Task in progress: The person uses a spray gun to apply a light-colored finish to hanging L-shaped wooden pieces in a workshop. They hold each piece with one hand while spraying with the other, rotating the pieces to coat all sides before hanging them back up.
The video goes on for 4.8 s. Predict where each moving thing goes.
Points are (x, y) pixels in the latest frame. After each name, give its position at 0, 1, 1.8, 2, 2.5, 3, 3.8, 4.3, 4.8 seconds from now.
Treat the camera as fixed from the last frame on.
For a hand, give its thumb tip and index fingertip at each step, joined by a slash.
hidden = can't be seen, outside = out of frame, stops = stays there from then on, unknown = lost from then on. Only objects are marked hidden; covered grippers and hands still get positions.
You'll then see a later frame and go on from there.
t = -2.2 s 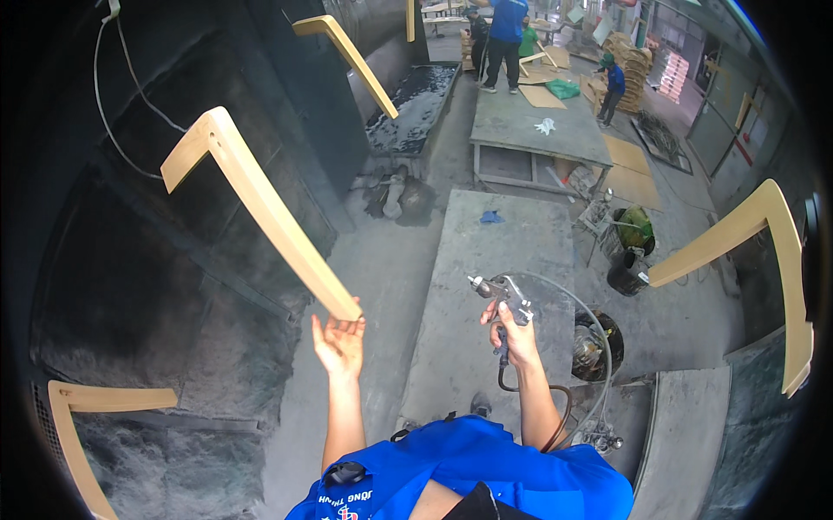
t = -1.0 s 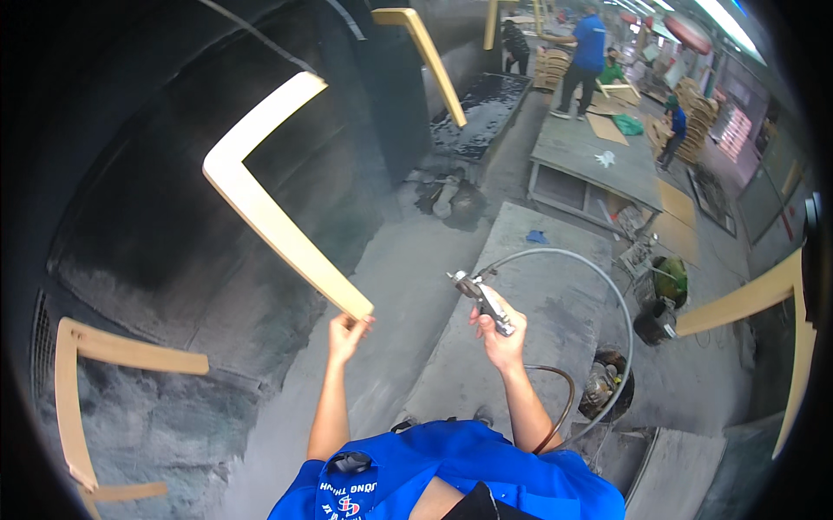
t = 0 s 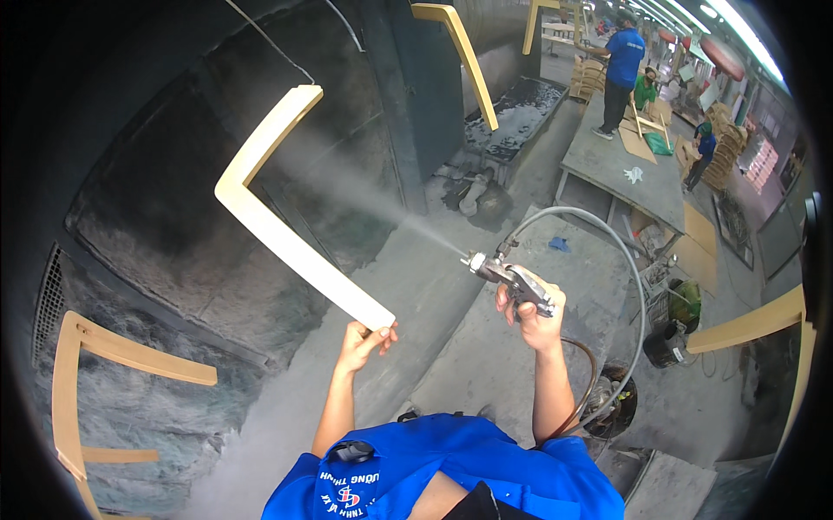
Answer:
metal spray gun with hoses: (515, 282) (533, 263) (549, 247) (545, 245) (539, 201) (597, 134) outside (523, 197) (517, 318)
L-shaped wooden piece: (258, 218) (205, 104) (230, 131) (220, 165) (223, 181) (228, 185) (264, 189) (226, 198) (219, 209)
left hand: (388, 331)/(394, 326) (212, 274)/(215, 277) (279, 270)/(282, 268) (286, 275)/(285, 272) (284, 295)/(282, 290) (286, 294)/(285, 289) (270, 298)/(260, 294) (287, 307)/(284, 305) (291, 316)/(291, 311)
right hand: (524, 308)/(506, 267) (535, 276)/(525, 253) (552, 257)/(542, 240) (546, 257)/(537, 237) (550, 229)/(533, 190) (632, 167)/(596, 137) outside/(401, 13) (520, 228)/(518, 204) (530, 353)/(504, 328)

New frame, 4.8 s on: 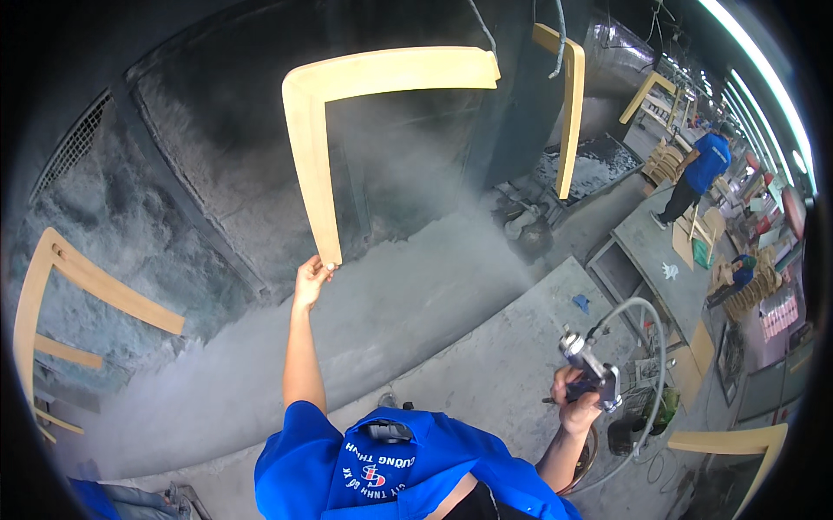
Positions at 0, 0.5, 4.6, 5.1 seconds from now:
metal spray gun with hoses: (590, 368) (567, 380) (425, 383) (373, 367)
L-shaped wooden piece: (307, 123) (292, 115) hidden hidden
left hand: (334, 265)/(334, 260) (294, 263)/(308, 253) unknown
right hand: (593, 404)/(569, 371) (561, 414)/(537, 384) (434, 396)/(439, 370) (395, 383)/(389, 362)

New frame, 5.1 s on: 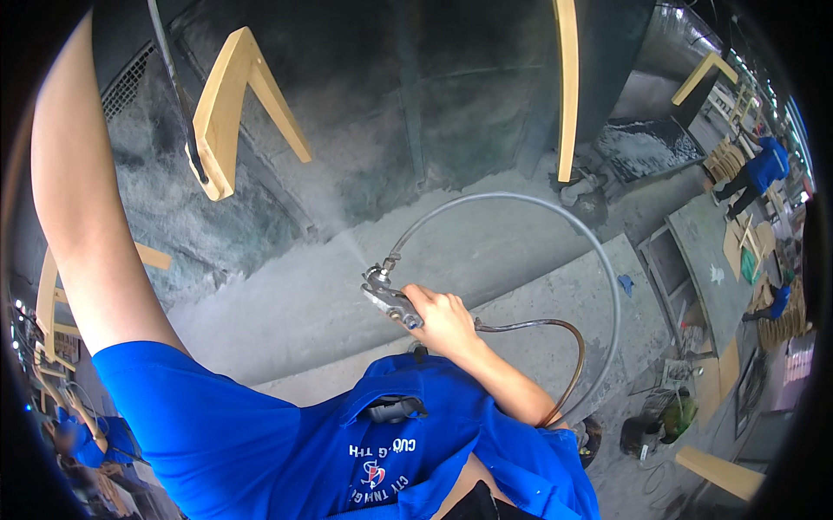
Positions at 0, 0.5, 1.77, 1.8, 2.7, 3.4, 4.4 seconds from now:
metal spray gun with hoses: (391, 299) (439, 278) (665, 301) (668, 296) hidden hidden (713, 385)
L-shaped wooden piece: (568, 45) (568, 45) (468, 38) (466, 39) (473, 24) (537, 54) (439, 39)
right hand: (411, 319)/(407, 296) (432, 296)/(443, 291) (681, 356)/(661, 277) (683, 347)/(662, 273) unknown

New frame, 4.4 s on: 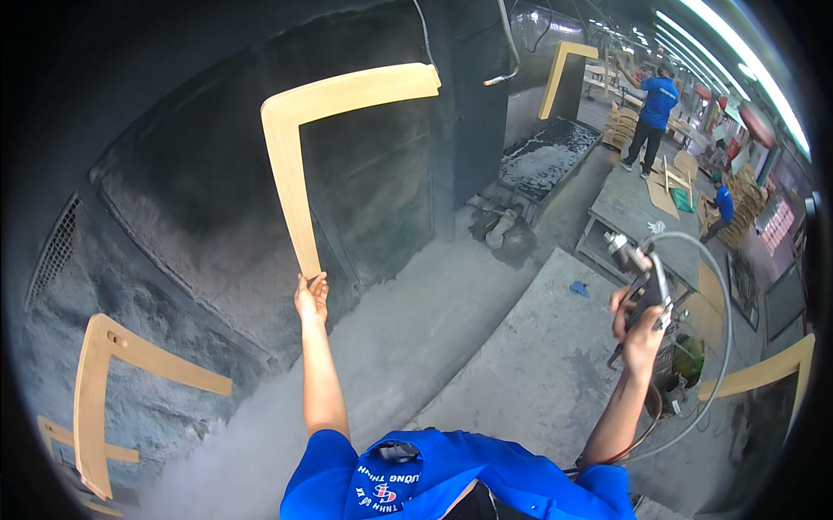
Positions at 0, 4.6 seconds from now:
metal spray gun with hoses: (643, 276) (538, 373)
right hand: (663, 310)/(637, 263) (579, 422)/(536, 356)

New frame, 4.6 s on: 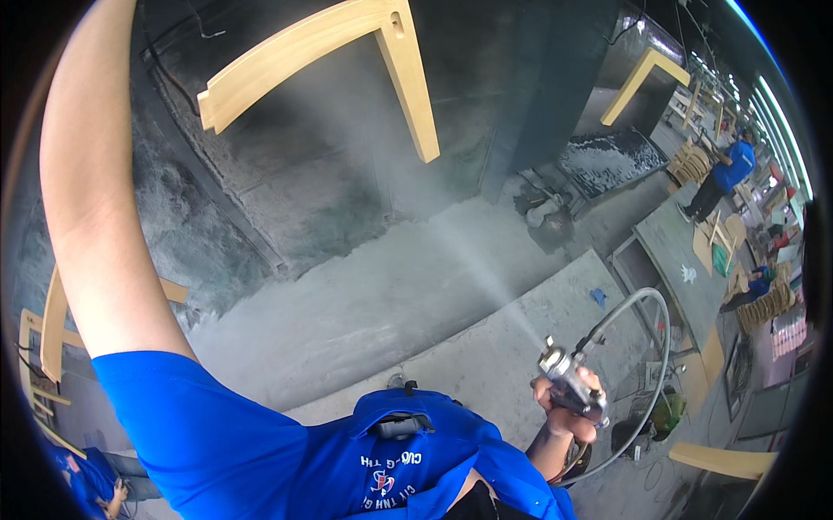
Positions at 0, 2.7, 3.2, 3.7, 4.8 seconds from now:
metal spray gun with hoses: (573, 383) (550, 379) (562, 358) (557, 372) (641, 270)
right hand: (588, 443)/(578, 366) (573, 432)/(553, 372) (572, 385)/(553, 341) (550, 383)/(555, 360) (653, 279)/(634, 268)

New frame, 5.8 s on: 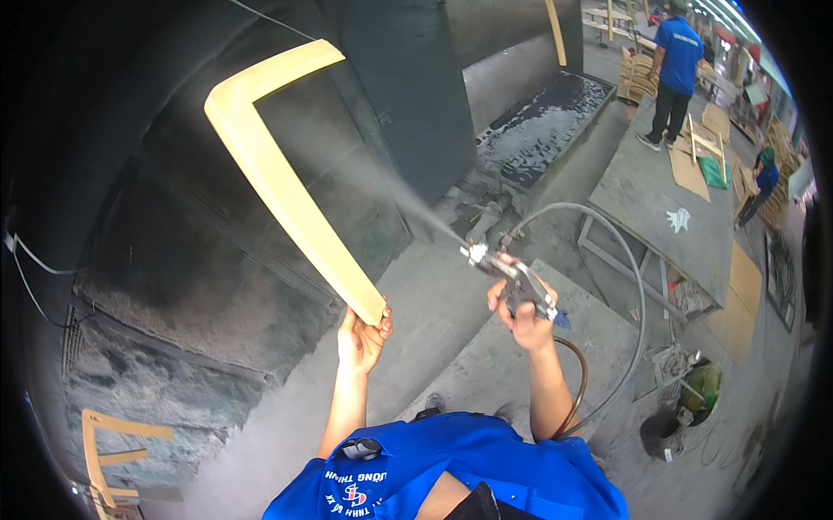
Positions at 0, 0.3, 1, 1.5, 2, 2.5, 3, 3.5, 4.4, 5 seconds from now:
metal spray gun with hoses: (513, 277) (483, 248) (532, 226) (590, 129) outside outside (513, 328) (451, 369) (455, 371) (539, 346)
L-shaped wooden piece: (254, 146) (217, 167) (236, 160) (227, 163) (237, 162) (228, 170) (216, 184) (204, 192) (193, 206) (171, 237)
left hand: (348, 301)/(382, 295) (339, 305)/(366, 295) (254, 303)/(280, 287) (260, 264)/(288, 257) (259, 254)/(281, 258) (262, 251)/(282, 255) (283, 261)/(290, 259) (273, 273)/(298, 261) (274, 277)/(299, 269) (253, 334)/(278, 322)
right hand: (528, 308)/(501, 257) (493, 267)/(481, 234) (552, 256)/(528, 196) (649, 155)/(579, 200) unknown

